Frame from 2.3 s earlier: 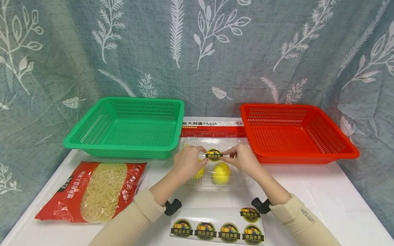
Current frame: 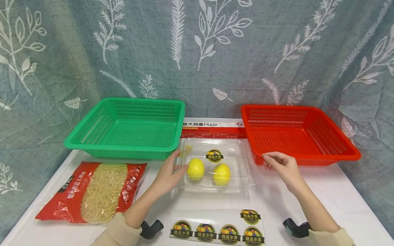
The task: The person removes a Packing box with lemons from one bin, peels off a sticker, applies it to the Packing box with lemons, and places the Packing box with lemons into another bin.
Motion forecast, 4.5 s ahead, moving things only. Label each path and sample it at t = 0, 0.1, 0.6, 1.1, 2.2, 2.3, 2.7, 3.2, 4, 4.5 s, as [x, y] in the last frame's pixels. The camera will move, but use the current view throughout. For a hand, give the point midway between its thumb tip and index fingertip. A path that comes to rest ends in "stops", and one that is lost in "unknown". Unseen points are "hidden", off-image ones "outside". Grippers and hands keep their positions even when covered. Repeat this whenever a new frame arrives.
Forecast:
clear plastic box with lemons: [215, 165] [215, 165] [215, 165] [215, 165] [216, 163] [216, 162] [217, 161] [217, 161] [218, 151] [224, 143]
left hand: [177, 156] [176, 155] [178, 154] [180, 154] [180, 151] [180, 151] [180, 150] [180, 149] [178, 140] [184, 131]
right hand: [254, 156] [256, 156] [267, 158] [278, 159] [287, 156] [287, 155] [291, 154] [297, 153] stops

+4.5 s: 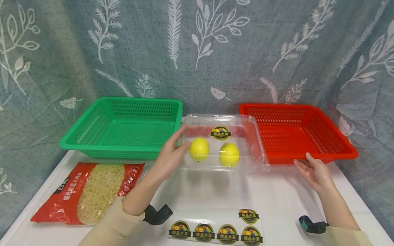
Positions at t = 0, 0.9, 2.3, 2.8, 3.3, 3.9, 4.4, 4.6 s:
clear plastic box with lemons: [222, 143] [228, 138] [265, 130] [279, 124] [286, 123] [290, 127] [287, 130] [285, 132]
left hand: [181, 132] [186, 127] [222, 115] [236, 112] [245, 110] [251, 114] [251, 118] [252, 121]

